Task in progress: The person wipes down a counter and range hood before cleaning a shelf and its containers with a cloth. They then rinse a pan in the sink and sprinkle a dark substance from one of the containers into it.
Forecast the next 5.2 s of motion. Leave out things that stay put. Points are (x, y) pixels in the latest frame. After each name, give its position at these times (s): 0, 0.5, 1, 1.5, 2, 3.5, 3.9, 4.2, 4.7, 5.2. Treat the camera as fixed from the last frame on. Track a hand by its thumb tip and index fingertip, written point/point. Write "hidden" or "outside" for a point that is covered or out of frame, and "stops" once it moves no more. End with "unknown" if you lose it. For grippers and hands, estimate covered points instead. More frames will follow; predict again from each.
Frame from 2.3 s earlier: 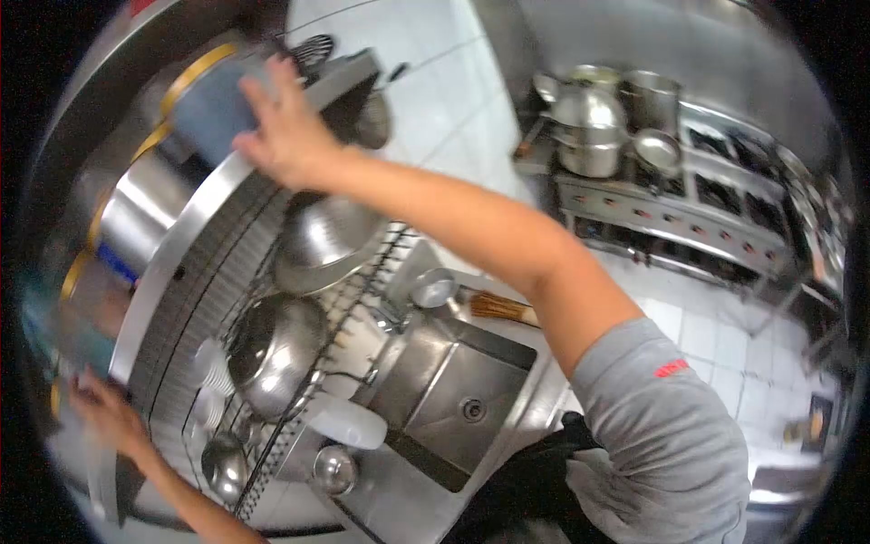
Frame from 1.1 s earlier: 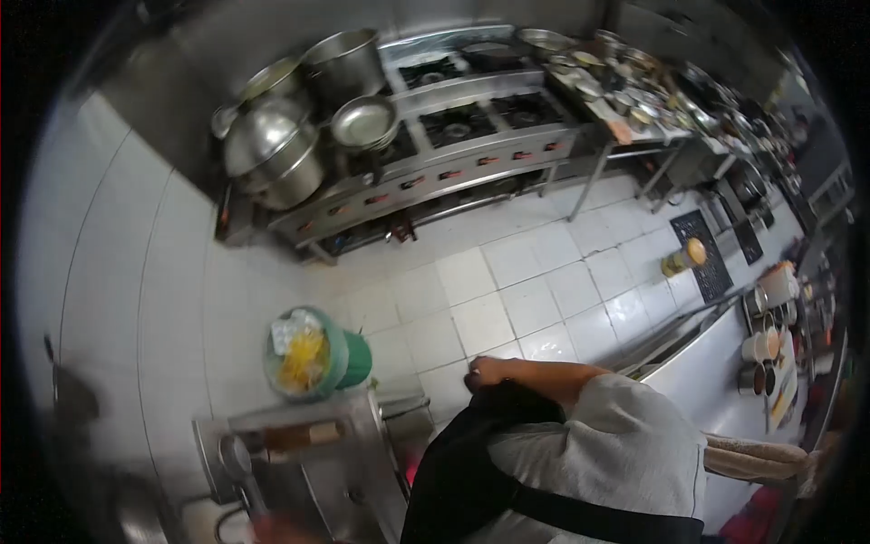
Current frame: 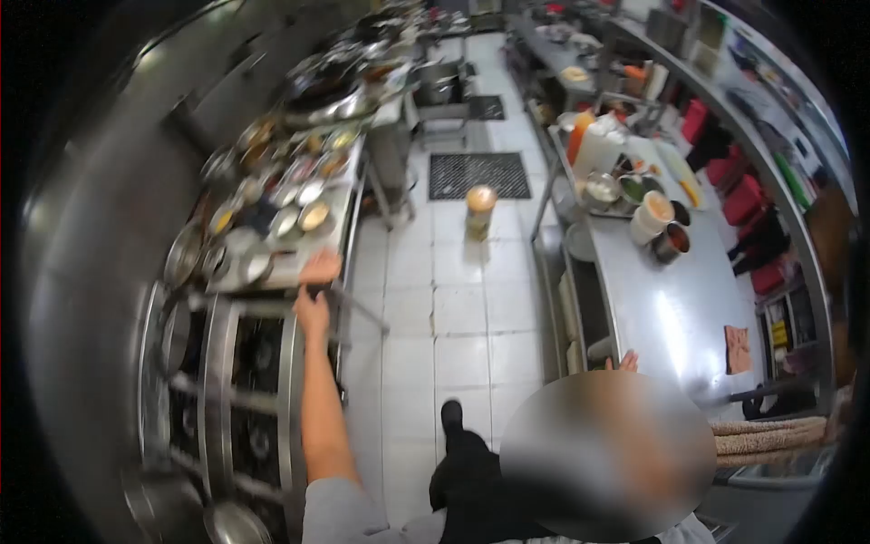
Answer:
peach cleaning cloth: (321, 268) (319, 259) (609, 530) outside hidden hidden hidden hidden hidden hidden
left hand: (323, 294)/(310, 284) (325, 254)/(321, 256) (603, 509)/(608, 505) outside unknown
right hand: (588, 389)/(611, 359) (581, 373)/(607, 353) (616, 515)/(609, 493) outside unknown

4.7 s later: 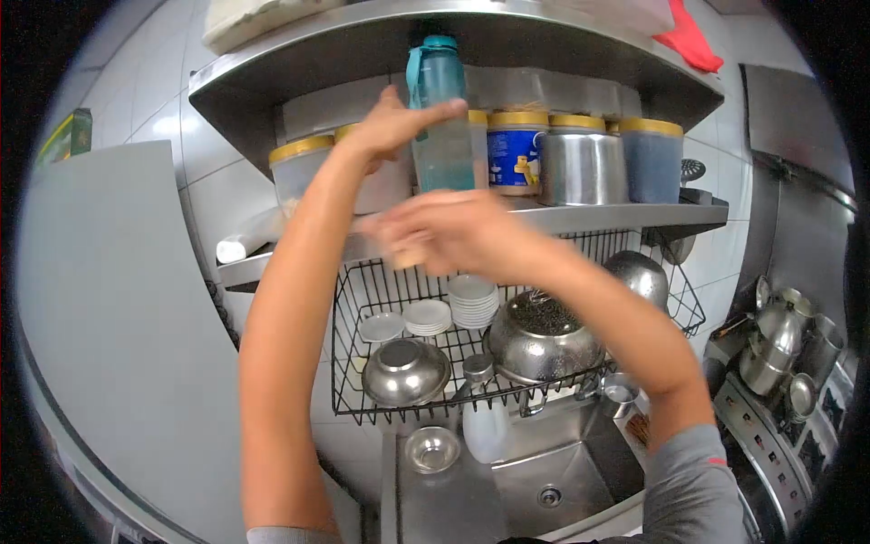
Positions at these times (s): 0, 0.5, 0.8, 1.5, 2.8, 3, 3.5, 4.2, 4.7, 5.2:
peach cleaning cloth: (402, 246) (507, 198) (381, 217) (355, 221) (616, 176) (534, 168) (513, 201) (537, 195) (451, 227) (727, 220)
teal water bottle: (440, 118) (343, 148) (278, 166) (282, 169) (276, 134) stops
straight-sided steel canister: (585, 169) (585, 169) (585, 169) (585, 169) (565, 152) (461, 155) (376, 184) (377, 181) (359, 180) (354, 184)
left hand: (456, 106)/(398, 102) (370, 128)/(311, 111) (296, 149)/(257, 139) (298, 149)/(258, 137) (582, 148)/(548, 110) (480, 147)/(448, 120) (371, 161)/(339, 144) (363, 160)/(331, 141) (342, 157)/(319, 138) (645, 145)/(625, 107)
right hand: (426, 245)/(404, 226) (519, 200)/(504, 199) (380, 219)/(374, 212) (362, 222)/(349, 218) (615, 152)/(605, 147) (536, 144)/(527, 135) (528, 207)/(513, 205) (567, 200)/(559, 201) (473, 232)/(451, 221) (738, 220)/(733, 206)

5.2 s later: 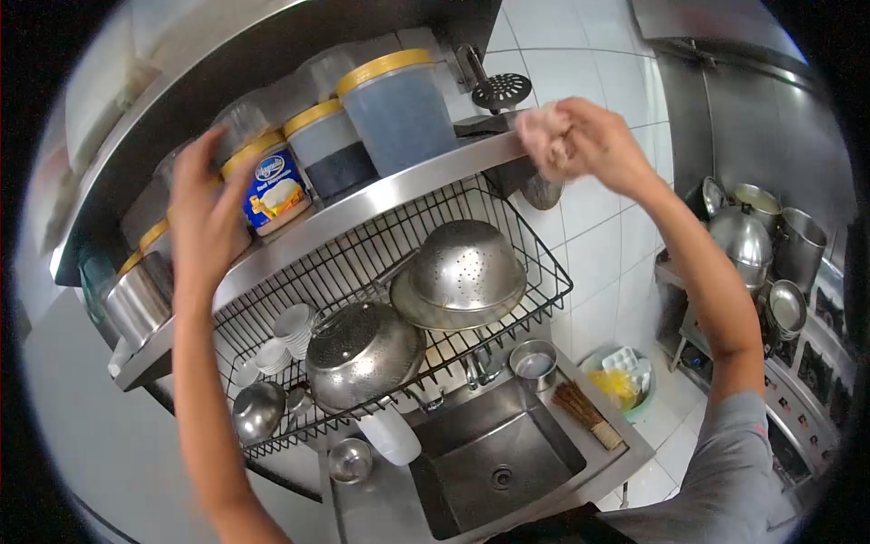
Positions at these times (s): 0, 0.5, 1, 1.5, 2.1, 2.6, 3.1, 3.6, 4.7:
peach cleaning cloth: (544, 140) (480, 150) (264, 256) (442, 167) outside (288, 45) (239, 59) (87, 258) (83, 352)
large dark jar with yellow lid: (398, 113) (274, 114) (196, 226) (193, 234) (308, 158) (297, 156) stops
left hand: (243, 163)/(216, 134) (249, 100)/(222, 108) (167, 214)/(148, 216) (167, 225)/(144, 217) (286, 141)/(256, 116) (262, 172)/(227, 131) (232, 300)/(207, 290) (215, 319)/(190, 290) (194, 325)/(173, 304)
right hand: (567, 132)/(550, 113) (482, 135)/(484, 134) (247, 246)/(258, 246) (411, 159)/(413, 158) outside (324, 16)/outside (236, 54)/(218, 37) (77, 248)/(64, 238) (63, 344)/(63, 337)

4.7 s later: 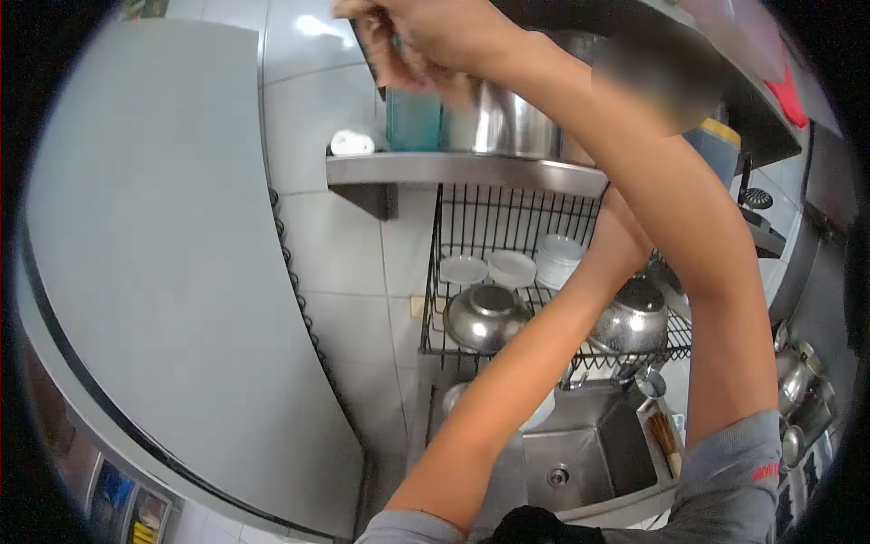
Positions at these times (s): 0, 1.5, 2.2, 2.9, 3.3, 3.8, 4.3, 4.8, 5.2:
peach cleaning cloth: (405, 63) (392, 269) (356, 201) (383, 207) (371, 270) (326, 368) (308, 200) (361, 169) (338, 164)
left hand: (671, 212)/(674, 181) (405, 175)/(403, 132) (413, 182)/(397, 140) (408, 162)/(393, 139) (405, 158)/(397, 144) (327, 372)/(333, 355) (320, 195)/(320, 191) (366, 172)/(373, 156) (337, 176)/(343, 151)
right hand: (383, 9)/(373, 6) (390, 283)/(394, 266) (360, 193)/(371, 171) (369, 213)/(370, 197) (370, 265)/(364, 268) (337, 387)/(332, 365) (428, 191)/(406, 148) (406, 194)/(411, 146) (398, 196)/(404, 149)

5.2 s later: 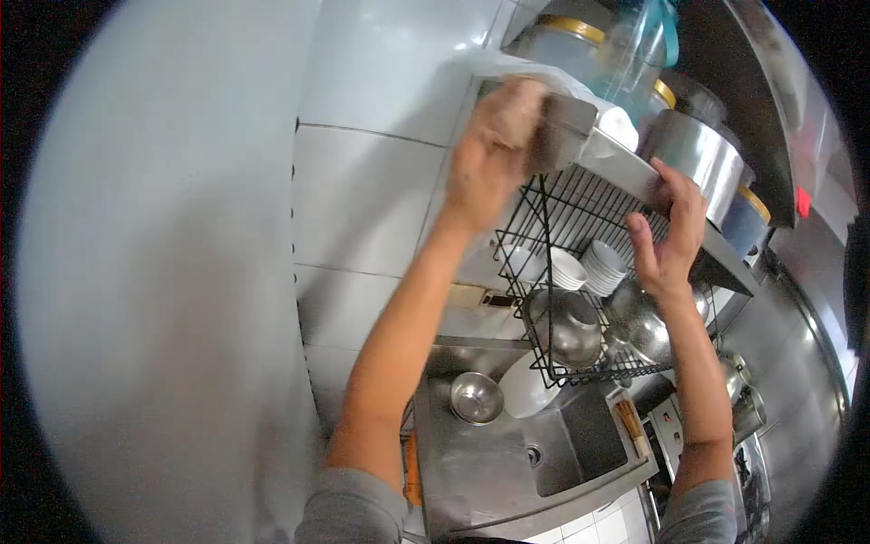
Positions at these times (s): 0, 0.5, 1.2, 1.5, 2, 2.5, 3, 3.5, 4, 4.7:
peach cleaning cloth: (517, 113) (497, 126) (409, 182) (402, 5) (356, 173) (427, 66) (441, 246) (419, 280) (394, 320) (630, 508)
left hand: (517, 132)/(527, 97) (489, 156)/(497, 118) (430, 187)/(430, 155) (455, 17)/(461, 0) (372, 174)/(355, 142) (437, 74)/(442, 41) (441, 263)/(451, 240) (483, 209)/(493, 195) (409, 329)/(400, 318) (627, 515)/(624, 503)
right hand: (627, 213)/(657, 165) (624, 211)/(654, 163) (619, 212)/(663, 164) (615, 211)/(665, 160) (620, 213)/(667, 161) (620, 208)/(661, 162) (628, 211)/(664, 173) (635, 227)/(669, 193) (600, 519)/(594, 499) (627, 528)/(631, 507)

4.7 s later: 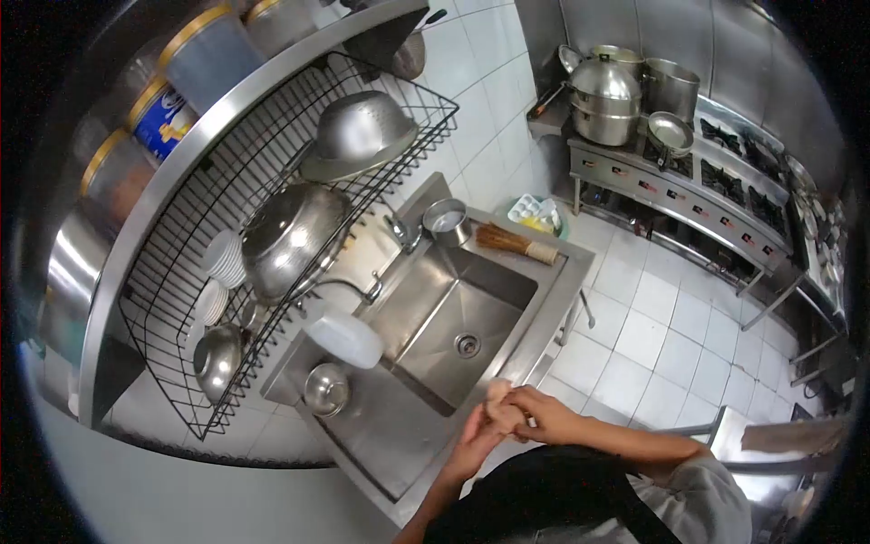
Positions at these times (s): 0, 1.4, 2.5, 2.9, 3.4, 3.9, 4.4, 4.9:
peach cleaning cloth: (502, 407) hidden hidden hidden hidden hidden (264, 54) (264, 54)
left hand: (497, 422)/(492, 401) outside/(320, 30) (636, 221)/(627, 222) (616, 195)/(604, 194) (651, 216)/(640, 217) (651, 222)/(641, 224) (652, 263)/(643, 272) (616, 208)/(608, 212)
right hand: (514, 436)/(503, 405) (648, 259)/(638, 248) (664, 167)/(660, 171) (654, 160)/(652, 166) (669, 137)/(673, 143) (694, 157)/(696, 161) (679, 159)/(680, 165) (691, 192)/(689, 202)

